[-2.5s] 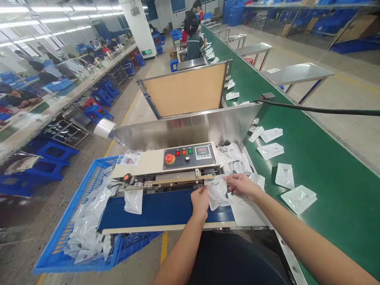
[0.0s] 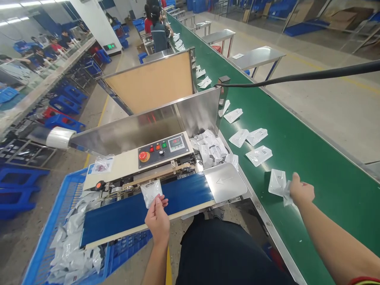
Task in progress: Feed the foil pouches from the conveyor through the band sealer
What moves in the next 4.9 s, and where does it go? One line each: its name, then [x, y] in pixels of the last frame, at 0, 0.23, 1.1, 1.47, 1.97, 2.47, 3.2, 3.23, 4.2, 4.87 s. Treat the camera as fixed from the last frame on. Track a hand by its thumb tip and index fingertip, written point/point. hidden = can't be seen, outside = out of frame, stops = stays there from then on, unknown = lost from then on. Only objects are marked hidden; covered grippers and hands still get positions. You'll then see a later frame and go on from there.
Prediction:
white foil pouch: [152, 192] [138, 199] [138, 199] hidden hidden hidden hidden hidden hidden hidden
white foil pouch: hidden hidden [224, 189] [215, 184] [192, 178] [206, 180] [169, 185] stops
white foil pouch: [277, 182] [272, 181] [193, 186] [181, 183] [106, 202] [106, 202] [106, 202] [106, 202] hidden hidden
white foil pouch: [259, 155] [259, 155] [259, 155] [259, 155] [259, 155] [259, 155] [287, 199] [288, 200] [289, 187] [234, 195]
white foil pouch: [257, 136] [257, 136] [257, 136] [257, 136] [257, 136] [257, 136] [257, 136] [257, 136] [272, 169] [184, 192]
white foil pouch: [239, 138] [239, 138] [239, 138] [239, 138] [239, 138] [239, 138] [239, 138] [239, 138] [273, 153] [193, 178]
left hand: [159, 197]/[160, 194] [171, 198]/[173, 194] [197, 175]/[201, 178] [181, 175]/[184, 177] [192, 181]/[194, 175] [199, 173]/[201, 180] [153, 199]/[154, 197] [152, 200]/[153, 197] [182, 188]/[185, 186] [200, 175]/[205, 184]

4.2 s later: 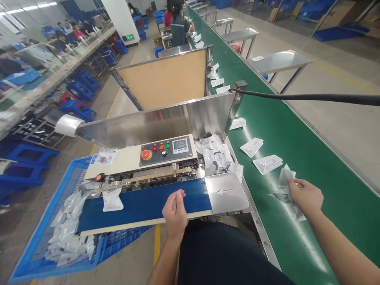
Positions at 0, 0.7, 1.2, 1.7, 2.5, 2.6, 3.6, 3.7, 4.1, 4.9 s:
white foil pouch: [296, 209] [230, 214] [216, 207] [220, 217] [217, 210] [215, 212] [179, 189] [176, 186] stops
white foil pouch: [283, 195] [192, 216] [166, 209] [149, 211] [86, 230] [86, 230] [86, 230] [86, 230] [86, 230] hidden
white foil pouch: [287, 176] [195, 190] [66, 220] [66, 220] [66, 220] [66, 220] [66, 220] hidden hidden hidden
white foil pouch: [268, 164] [268, 164] [268, 164] [268, 164] [268, 164] [268, 164] [268, 164] [268, 164] [263, 167] [247, 176]
white foil pouch: [252, 147] [252, 147] [252, 147] [252, 147] [252, 147] [252, 147] [252, 147] [252, 147] [250, 151] [243, 168]
white foil pouch: [238, 123] [238, 123] [238, 123] [238, 123] [238, 123] [238, 123] [238, 123] [238, 123] [238, 123] [240, 156]
left hand: [180, 192]/[183, 190] [200, 182]/[205, 192] [169, 186]/[170, 184] [192, 186]/[200, 182] [182, 201]/[182, 194] [188, 204]/[187, 197] unknown
right hand: [290, 181]/[290, 183] [213, 183]/[220, 191] [200, 174]/[207, 182] [202, 186]/[204, 182] [203, 183]/[207, 185] [202, 184]/[207, 185] [250, 170]/[252, 176] [279, 182]/[294, 191] unknown

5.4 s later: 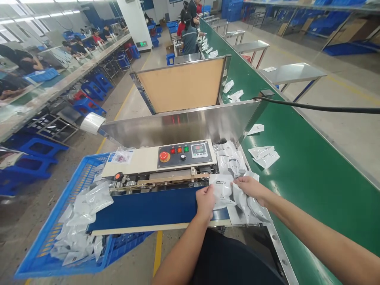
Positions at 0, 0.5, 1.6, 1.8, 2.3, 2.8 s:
white foil pouch: [260, 211] [232, 228] [221, 207] [218, 203] [240, 218] [238, 211]
white foil pouch: [253, 189] [212, 204] [186, 202] hidden hidden hidden
white foil pouch: [221, 190] [93, 229] [93, 229] [93, 229] hidden hidden
left hand: [215, 181]/[217, 193] [215, 208]/[213, 198] [199, 203]/[193, 195] [220, 197]/[223, 192] [228, 197]/[233, 192] [221, 182]/[220, 193]

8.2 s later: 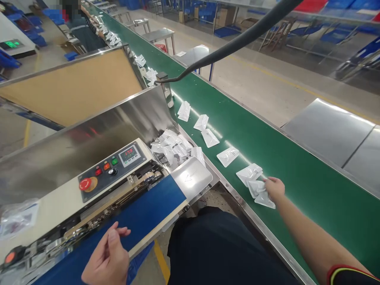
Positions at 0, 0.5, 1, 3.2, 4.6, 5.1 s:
white foil pouch: [249, 173] [215, 158] [177, 183] hidden hidden hidden
white foil pouch: [256, 188] [229, 187] [192, 187] [138, 213] hidden hidden
white foil pouch: [265, 199] [214, 186] [187, 202] [137, 248] [126, 270] [126, 270]
white foil pouch: [210, 138] [210, 138] [210, 138] [210, 138] hidden [261, 191]
white foil pouch: [201, 122] [201, 122] [201, 122] [201, 122] [201, 122] [269, 189]
left hand: [115, 227]/[117, 222] [165, 207]/[166, 198] [164, 179]/[171, 185] [160, 212]/[157, 202] [118, 229]/[120, 224] [169, 210]/[168, 205]
right hand: [263, 180]/[264, 180] [218, 164]/[217, 163] [178, 174]/[184, 175] [160, 179]/[167, 182] unknown

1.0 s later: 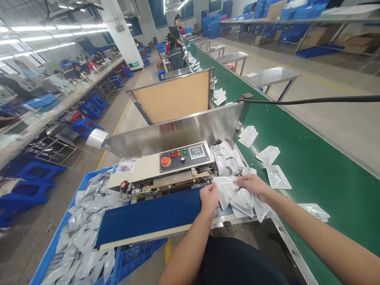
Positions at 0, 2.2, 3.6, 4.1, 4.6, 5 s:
white foil pouch: [242, 202] [192, 196] hidden hidden hidden hidden
white foil pouch: [261, 208] [229, 216] [238, 222] stops
white foil pouch: [277, 177] [277, 177] hidden [342, 264] [343, 243] [286, 247]
white foil pouch: [268, 155] [268, 155] [268, 155] [375, 264] [337, 235] [271, 246]
white foil pouch: [248, 136] [248, 136] [248, 136] [248, 136] [330, 214] [254, 205]
left hand: [217, 180]/[220, 189] [212, 206]/[208, 197] [174, 200]/[173, 198] [223, 209]/[218, 205] [205, 231]/[201, 226] [243, 210]/[242, 205]
right hand: [231, 182]/[236, 186] [220, 178]/[221, 184] unknown

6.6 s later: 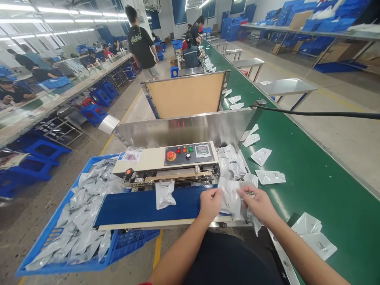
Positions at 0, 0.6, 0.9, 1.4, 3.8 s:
white foil pouch: [255, 222] [243, 209] [224, 200] [232, 200] hidden
white foil pouch: [230, 196] [202, 191] [202, 191] [202, 191] hidden
white foil pouch: [319, 246] [319, 246] [319, 246] [319, 246] outside
left hand: [224, 188]/[223, 200] [197, 192]/[196, 189] [221, 198]/[225, 198] [224, 189]/[227, 194] [216, 195]/[214, 194]
right hand: [235, 189]/[238, 194] [222, 182]/[224, 182] [225, 184]/[222, 176] [237, 192]/[237, 196] outside

